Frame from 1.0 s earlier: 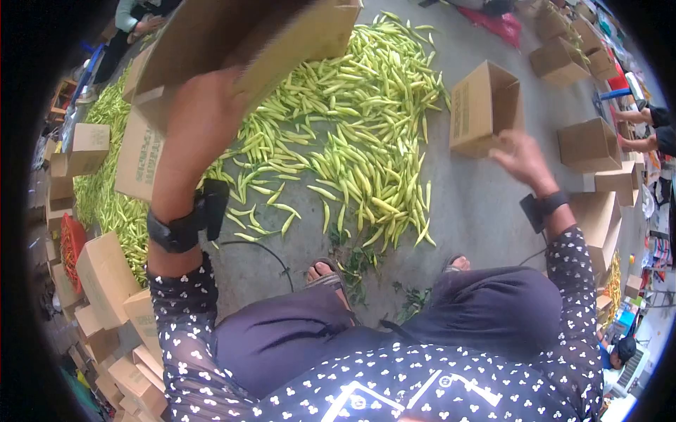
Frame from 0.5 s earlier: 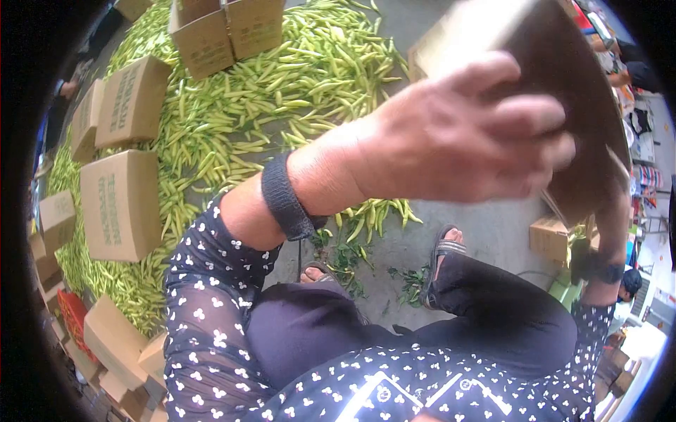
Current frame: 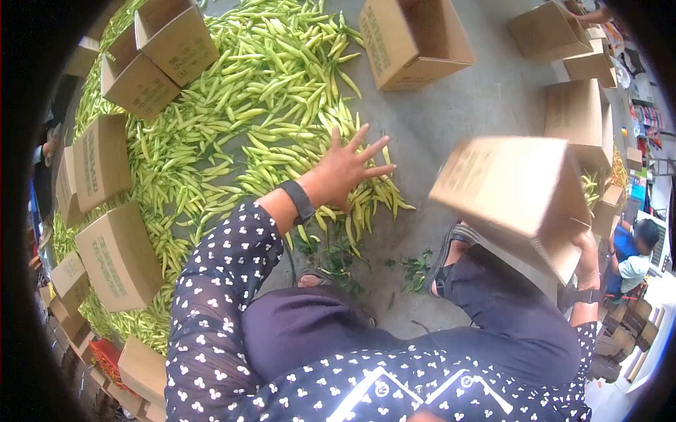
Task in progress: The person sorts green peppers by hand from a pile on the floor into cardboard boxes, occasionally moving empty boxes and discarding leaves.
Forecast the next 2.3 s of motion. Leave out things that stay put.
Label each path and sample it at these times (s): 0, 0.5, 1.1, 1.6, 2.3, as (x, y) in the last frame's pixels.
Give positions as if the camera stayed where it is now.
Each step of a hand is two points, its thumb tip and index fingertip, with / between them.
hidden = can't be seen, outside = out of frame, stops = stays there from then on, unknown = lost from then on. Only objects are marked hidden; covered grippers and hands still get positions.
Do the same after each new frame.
open brown cardboard box: (512, 200) (448, 133) (448, 121) (421, 114) (452, 120)
handful of green peppers: hidden hidden (312, 162) (295, 25) (444, 127)
left hand: (345, 211)/(394, 170) (341, 190)/(362, 170) (312, 184)/(330, 164) (340, 70)/(340, 28) (395, 230)/(411, 222)
right hand: (573, 235)/(569, 219) (509, 178)/(513, 170) (511, 171)/(508, 155) (490, 160)/(485, 140) (513, 162)/(511, 137)

